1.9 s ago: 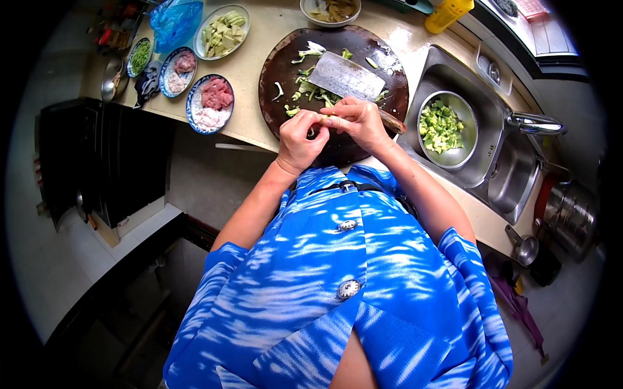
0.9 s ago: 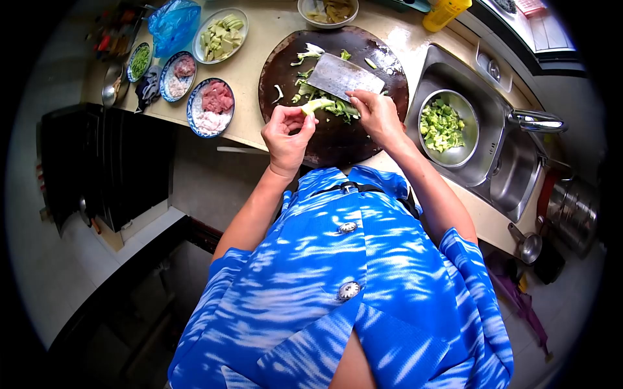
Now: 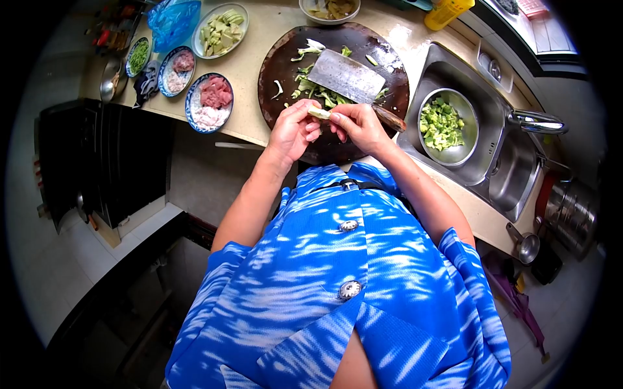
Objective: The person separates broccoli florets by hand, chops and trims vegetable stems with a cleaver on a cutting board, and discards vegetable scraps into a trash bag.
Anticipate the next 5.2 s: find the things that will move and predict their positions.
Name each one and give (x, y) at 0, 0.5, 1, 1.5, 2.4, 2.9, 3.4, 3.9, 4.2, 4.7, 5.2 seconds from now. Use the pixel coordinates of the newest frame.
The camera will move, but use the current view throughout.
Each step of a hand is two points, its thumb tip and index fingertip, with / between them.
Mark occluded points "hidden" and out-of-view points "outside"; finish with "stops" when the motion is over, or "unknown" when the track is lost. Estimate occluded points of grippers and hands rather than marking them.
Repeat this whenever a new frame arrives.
steel cleaver with wooden handle: (350, 79) (350, 79) (353, 78) (352, 74) (334, 123) (336, 124) (334, 117) (353, 93) (355, 81) (359, 93) (371, 96)
pale green broccoli stem piece: (319, 113) (322, 115) (311, 114) (305, 120) hidden hidden hidden (311, 114) (308, 112) (313, 116) (323, 116)
left hand: (304, 100)/(319, 104) (316, 107)/(319, 104) (303, 108)/(296, 103) (294, 122)/(301, 108) (311, 118)/(311, 114) (309, 118)/(312, 112) (309, 117)/(310, 115) (312, 118)/(308, 110) (312, 118)/(304, 109) (318, 123)/(312, 111) (307, 118)/(318, 106)
right hand: (331, 117)/(327, 124) (337, 119)/(342, 111) (374, 109)/(374, 96) (376, 99)/(379, 83) (362, 144)/(369, 142) (365, 145)/(371, 144) (361, 138)/(365, 141) (375, 120)/(376, 111) (376, 116)/(378, 95) (377, 124)/(377, 122) (385, 127)/(386, 131)

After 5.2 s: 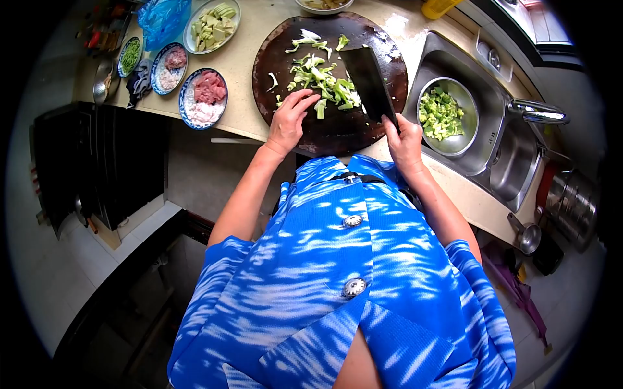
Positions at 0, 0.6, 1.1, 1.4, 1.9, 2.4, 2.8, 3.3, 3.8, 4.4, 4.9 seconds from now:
steel cleaver with wooden handle: (370, 86) (365, 96) (345, 122) (346, 122) (345, 121) (343, 109) (354, 101) (363, 107) (355, 59) (352, 69) (352, 69)
pale green broccoli stem piece: (320, 108) (325, 111) hidden hidden hidden (327, 112) (327, 114) (329, 113) (324, 109) (335, 106) (341, 112)
left hand: (304, 110)/(315, 97) (320, 116)/(318, 105) (320, 114)/(327, 110) (321, 114)/(326, 110) (320, 115)/(327, 108) (322, 117)/(326, 113) (323, 117)/(324, 116) (320, 116)/(323, 113) (322, 115)/(324, 107) (333, 111)/(336, 104) (338, 117)/(340, 111)
right hand: (385, 117)/(385, 121) (383, 126)/(386, 134) (373, 144)/(378, 142) (377, 144)/(380, 143) (379, 145)/(380, 144) (369, 134)/(373, 136) (372, 128)/(381, 135) (382, 134)/(388, 140) (374, 99)/(370, 78) (339, 112)/(337, 106) (344, 119)/(347, 117)

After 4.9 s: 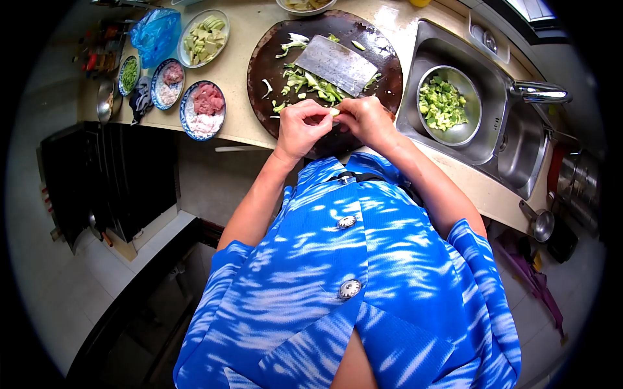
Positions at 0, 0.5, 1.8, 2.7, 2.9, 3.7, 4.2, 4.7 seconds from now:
pale green broccoli stem piece: (333, 112) (335, 108) (340, 108) (351, 106) (349, 103) (350, 111) stops
left hand: (330, 117)/(332, 112) (330, 113)/(335, 103) (331, 106)/(335, 105) (336, 104)/(339, 97) (341, 108)/(342, 99) (346, 112)/(346, 108) (348, 117)/(347, 115) (341, 111)/(339, 110)
right hand: (337, 119)/(340, 117) (344, 115)/(347, 114) (340, 112)/(342, 105) (364, 106)/(358, 94) (355, 109)/(351, 95) (354, 116)/(349, 99) (354, 120)/(349, 104) (348, 119)/(345, 104)

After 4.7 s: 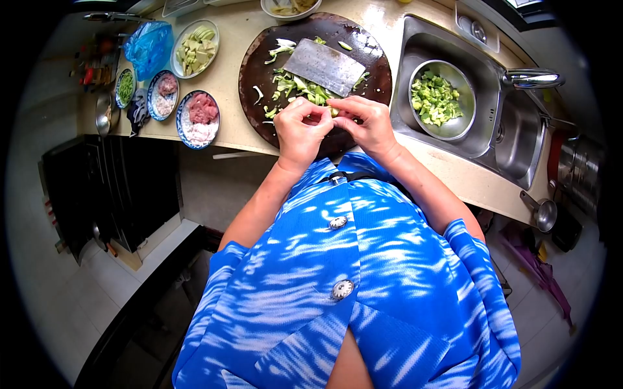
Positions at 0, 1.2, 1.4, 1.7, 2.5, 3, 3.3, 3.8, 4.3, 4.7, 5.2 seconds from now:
pale green broccoli stem piece: (334, 112) (337, 108) (337, 107) (339, 114) (339, 116) (340, 116) (342, 117) (339, 121) (354, 110) (338, 114) (334, 113)
left hand: (327, 112)/(326, 111) (327, 111)/(329, 103) (331, 111)/(333, 104) (333, 117)/(333, 113) (335, 117)/(334, 117) (328, 110)/(329, 109) (327, 116)/(330, 115) (337, 124)/(335, 117) (331, 119)/(330, 118) (325, 107)/(327, 100) (324, 114)/(335, 114)
right hand: (336, 120)/(331, 104) (341, 112)/(340, 100) (341, 113)/(341, 101) (341, 119)/(342, 107) (341, 120)/(342, 109) (345, 114)/(346, 102) (346, 113)/(344, 104) (341, 116)/(338, 108) (360, 101)/(356, 96) (349, 110)/(344, 101) (349, 102)/(343, 105)

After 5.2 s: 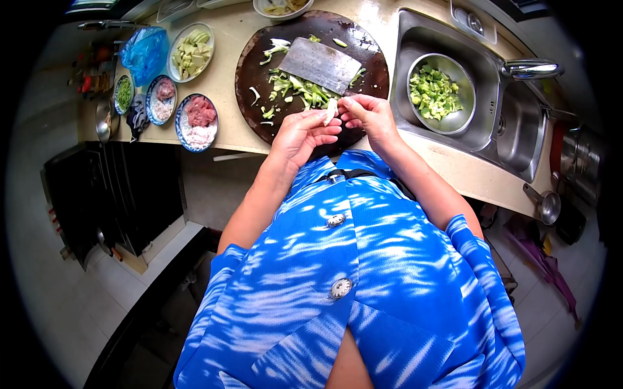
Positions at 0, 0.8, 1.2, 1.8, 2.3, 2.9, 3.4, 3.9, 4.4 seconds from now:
left hand: (320, 112)/(332, 112) (326, 118)/(329, 118) (328, 120)/(328, 119) (331, 118)/(331, 114) (324, 124)/(333, 124) (316, 121)/(327, 115) (317, 117)/(321, 109) stops
right hand: (345, 99)/(339, 103) (336, 114)/(335, 114) (333, 117)/(330, 115) (336, 114)/(336, 111) (352, 89)/(350, 91) (335, 107)/(332, 105) (330, 113)/(328, 107) stops

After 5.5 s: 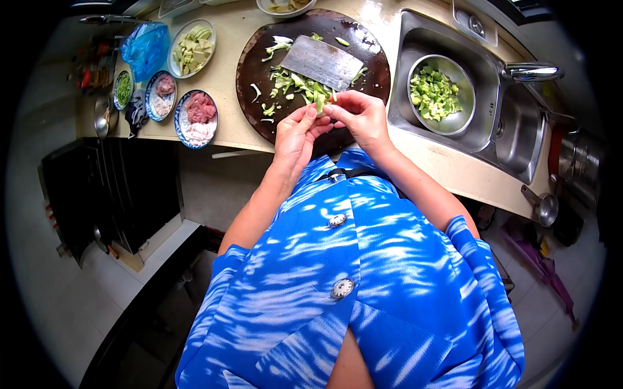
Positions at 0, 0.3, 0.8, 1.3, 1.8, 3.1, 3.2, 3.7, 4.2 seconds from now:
pale green broccoli stem piece: (320, 107) (326, 111) (320, 112) (317, 110) (322, 106) (302, 115) stops
left hand: (312, 110)/(318, 104) (320, 115)/(325, 103) (311, 113)/(322, 103) (311, 116)/(321, 106) (313, 120)/(317, 106) (284, 108)/(307, 112) (285, 109)/(308, 113) (298, 110)/(310, 113) (302, 112)/(309, 117)
right hand: (330, 105)/(329, 100) (327, 108)/(328, 110) (330, 105)/(328, 107) (323, 114)/(326, 109) (331, 105)/(335, 99) (319, 100)/(321, 98) (320, 103)/(322, 99) (315, 115)/(316, 109) (316, 122)/(317, 119)

